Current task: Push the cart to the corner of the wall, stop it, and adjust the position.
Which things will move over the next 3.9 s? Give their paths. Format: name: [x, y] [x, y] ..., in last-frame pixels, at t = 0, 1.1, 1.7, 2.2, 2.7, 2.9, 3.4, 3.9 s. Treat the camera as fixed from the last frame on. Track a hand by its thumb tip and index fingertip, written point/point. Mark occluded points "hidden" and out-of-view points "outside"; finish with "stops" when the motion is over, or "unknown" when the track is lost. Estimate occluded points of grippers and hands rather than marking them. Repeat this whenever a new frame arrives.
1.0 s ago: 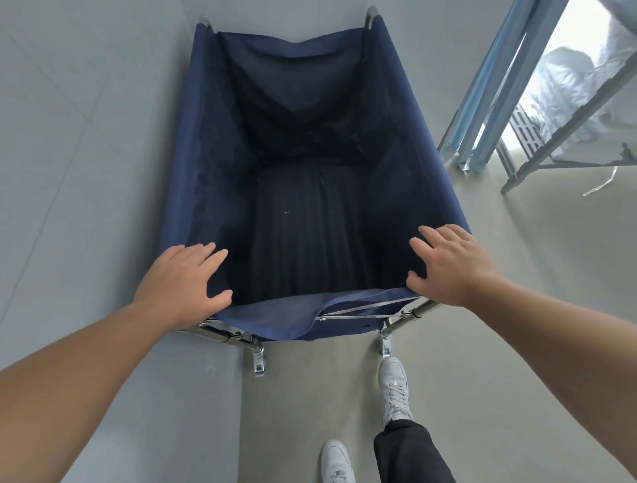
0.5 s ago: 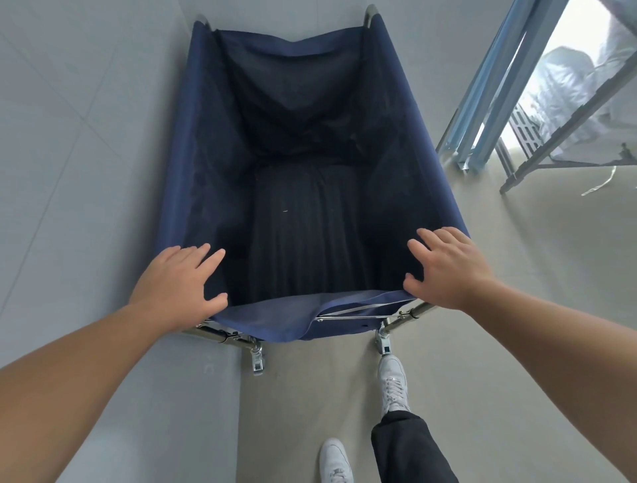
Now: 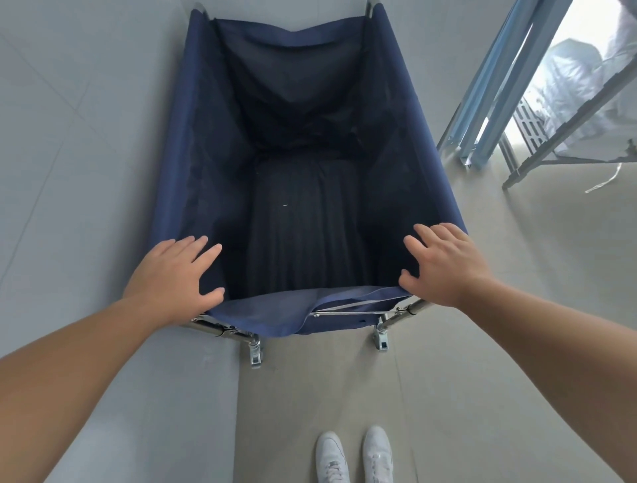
right hand: [408, 272]/[421, 252] [403, 276]/[410, 242] stops

